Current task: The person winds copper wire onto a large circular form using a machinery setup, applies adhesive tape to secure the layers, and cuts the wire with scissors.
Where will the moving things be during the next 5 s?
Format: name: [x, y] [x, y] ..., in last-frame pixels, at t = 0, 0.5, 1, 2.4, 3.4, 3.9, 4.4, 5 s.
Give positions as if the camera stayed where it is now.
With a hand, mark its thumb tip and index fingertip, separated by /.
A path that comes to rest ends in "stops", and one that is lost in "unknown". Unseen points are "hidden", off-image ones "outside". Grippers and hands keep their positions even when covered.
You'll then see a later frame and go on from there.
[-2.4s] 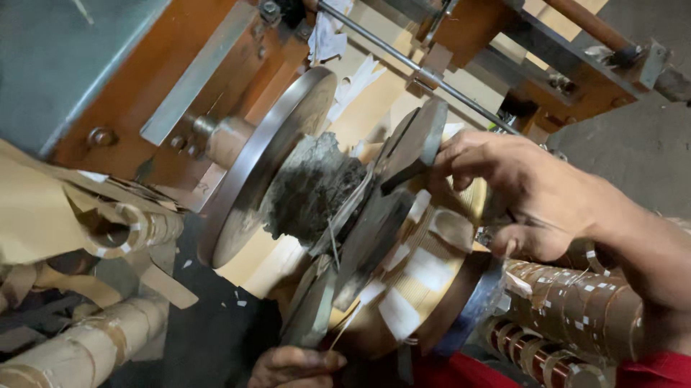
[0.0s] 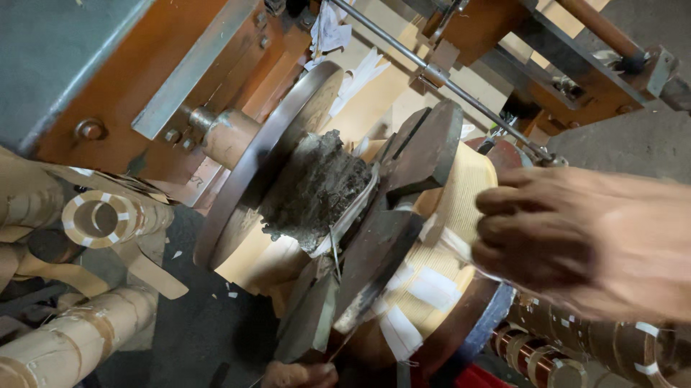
circular winding form with paper-wrapped coil: hidden [423, 244] [420, 242] [411, 236] [421, 255] [426, 266] [391, 256] [386, 270]
white tape ends: [399, 331] [399, 331] [399, 331] [387, 343] outside stops
paper-covered wire end: hidden [339, 350] [348, 340] [346, 343] outside outside outside outside
right hand: [509, 194]/[489, 201] [488, 271]/[516, 274] [502, 239]/[524, 249] [423, 349]/[457, 331] [422, 277]/[464, 265] [506, 320]/[535, 242] [427, 304]/[452, 252] [442, 286]/[426, 251]

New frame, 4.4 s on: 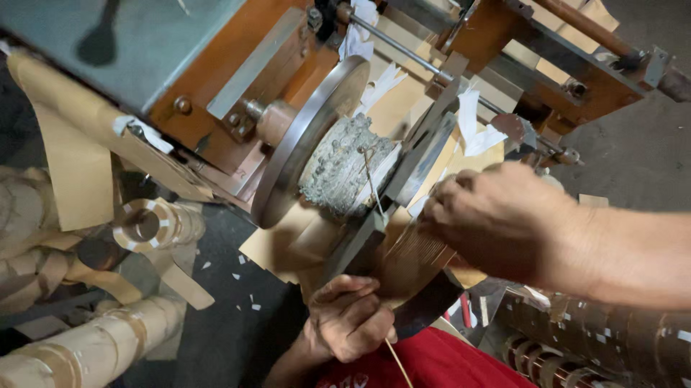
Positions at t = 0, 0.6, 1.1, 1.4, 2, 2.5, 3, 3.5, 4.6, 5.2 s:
circular winding form with paper-wrapped coil: [423, 205] [420, 209] [421, 225] [438, 225] [449, 259] [449, 259] [449, 259] [463, 278] [475, 329] [475, 329]
large black-handled scissors: hidden hidden hidden hidden [412, 279] [406, 263] [413, 320] outside [347, 292] [351, 303]
white tape ends: [459, 318] [459, 318] [459, 318] [459, 318] [459, 318] [459, 318] [459, 318] [459, 318] [409, 276] [455, 254]
paper-covered wire end: [391, 350] [399, 347] [392, 342] [359, 370] [309, 271] [304, 329] stops
left hand: [402, 324]/[388, 309] [395, 308]/[387, 303] [383, 294]/[380, 299] [382, 338]/[379, 315] [271, 239]/[254, 235] [217, 280]/[216, 270] [228, 272]/[236, 264] [433, 273]/[494, 283] [360, 258]/[397, 266] [447, 235]/[463, 234]
right hand: [453, 252]/[475, 210] [466, 232]/[452, 208] [436, 244]/[435, 232] [528, 346]/[524, 292] [417, 351]/[424, 347] [398, 277]/[410, 266] [404, 324]/[405, 332] outside [331, 343]/[317, 331] [372, 368]/[329, 347]

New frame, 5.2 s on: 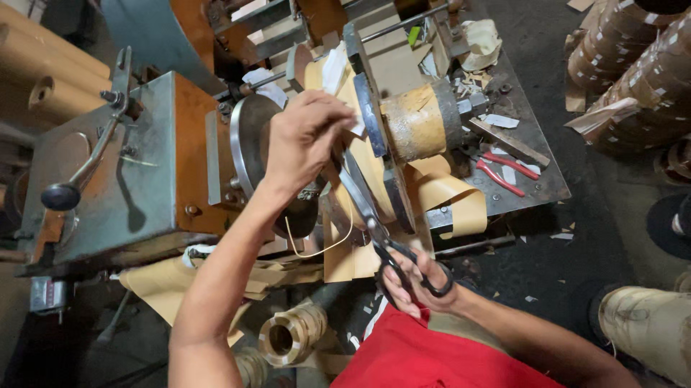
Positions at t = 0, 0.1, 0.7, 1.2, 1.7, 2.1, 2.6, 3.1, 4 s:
circular winding form with paper-wrapped coil: [356, 140] [356, 140] [356, 140] [356, 142] [355, 133] [351, 123] [351, 123] [351, 123] [355, 135]
large black-handled scissors: [376, 230] [375, 218] [369, 228] [369, 225] [353, 187] [353, 192] [354, 175] [356, 174] [396, 240]
white tape ends: [354, 126] [347, 121] [304, 116] [323, 97] [339, 81] [346, 95] [341, 115] [331, 109] [350, 214]
left hand: [350, 124]/[353, 113] [341, 118]/[344, 112] [290, 108]/[300, 99] [349, 97]/[307, 79] [334, 72]/[323, 87] [349, 104]/[332, 81] [338, 90]/[321, 108] [333, 104]/[333, 110] [349, 215]/[342, 208]
right hand: [430, 256]/[402, 275] [425, 237]/[391, 267] [388, 276]/[401, 290] [420, 256]/[388, 287] [399, 198]/[364, 243] [396, 211]/[366, 247] [395, 199]/[364, 234] [402, 196]/[371, 233] [431, 299]/[407, 295]

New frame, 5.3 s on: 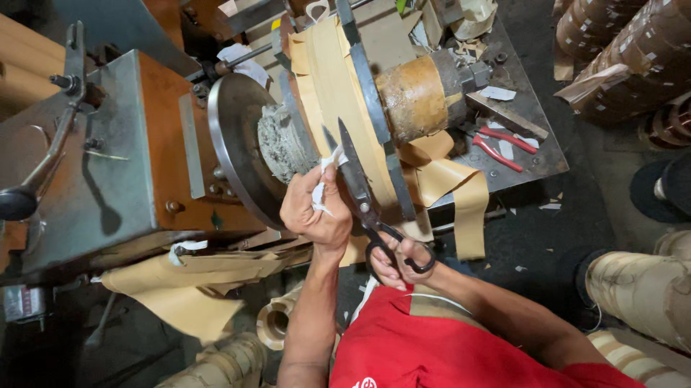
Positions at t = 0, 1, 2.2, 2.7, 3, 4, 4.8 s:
circular winding form with paper-wrapped coil: [340, 119] [357, 121] [335, 128] stops
large black-handled scissors: [365, 208] [400, 221] [361, 210] [344, 177] [371, 189] [517, 147] [483, 144]
white tape ends: [325, 181] [365, 260] [296, 64] [291, 79] [303, 106] [440, 163] hidden
left hand: [327, 167]/[323, 165] [373, 257]/[359, 257] [301, 74]/[295, 77] [287, 96]/[287, 85] [302, 122]/[301, 108] [451, 156]/[450, 164] [445, 149]/[440, 152]
right hand: [411, 246]/[389, 259] [430, 279]/[407, 273] [403, 249]/[381, 269] [390, 197]/[363, 244] [404, 228]/[397, 245] [521, 172]/[529, 177] [483, 158]/[498, 160]

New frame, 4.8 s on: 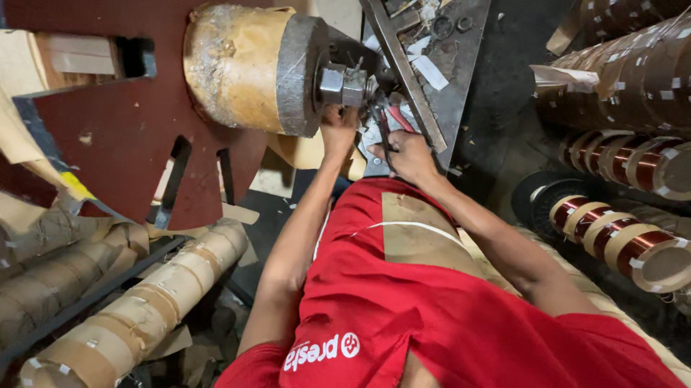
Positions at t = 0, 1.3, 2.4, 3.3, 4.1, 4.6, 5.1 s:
circular winding form with paper-wrapped coil: [97, 97] [97, 97] [97, 97] [39, 107] [27, 168] [15, 186] outside
large black-handled scissors: [383, 131] [362, 149] stops
left hand: [350, 106]/[345, 107] [239, 242]/[243, 242] [264, 209]/[260, 217] [242, 234]/[237, 234] outside [13, 199]/outside outside
right hand: [372, 151]/[389, 158] outside [163, 193]/[111, 141] outside [21, 224]/outside [94, 313]/[47, 267] outside

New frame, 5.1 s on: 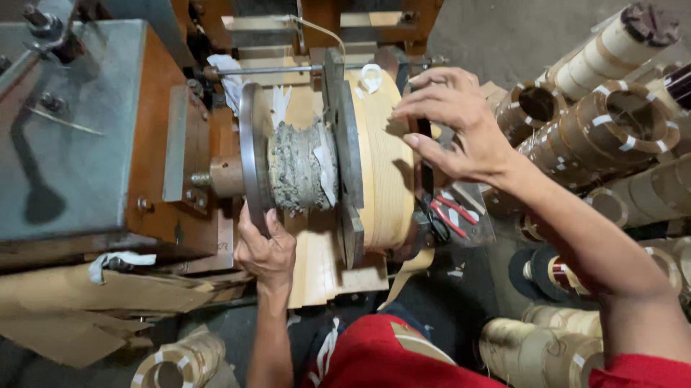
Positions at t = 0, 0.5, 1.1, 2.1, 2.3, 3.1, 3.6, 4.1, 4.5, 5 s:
circular winding form with paper-wrapped coil: [380, 162] [388, 154] [379, 154] [419, 139] stops
large black-handled scissors: [435, 223] [435, 223] [435, 223] [447, 228] [456, 224] [410, 228] [493, 237] [448, 202] [465, 149] [465, 149]
white tape strip: [370, 78] [370, 78] [370, 78] [372, 115] [366, 110] [369, 145] [315, 190] [319, 211] [313, 194] [309, 191]
round steel disc: [257, 162] [265, 158] [227, 156] [332, 139] stops
left hand: [272, 206]/[247, 198] [278, 209]/[261, 207] [248, 231]/[213, 244] [372, 121]/[375, 104] [361, 111]/[366, 102] [367, 141]/[351, 155] [326, 164]/[316, 175] [317, 185]/[307, 199] [302, 186]/[297, 201] [309, 182]/[310, 186]
right hand: [413, 144]/[401, 117] [387, 222]/[384, 185] [386, 250]/[381, 212] [448, 234]/[443, 231] [462, 259]/[447, 260] [413, 279]/[367, 291] [427, 256]/[426, 261] [427, 226]/[427, 214] [449, 114]/[457, 89] [480, 99]/[488, 82]

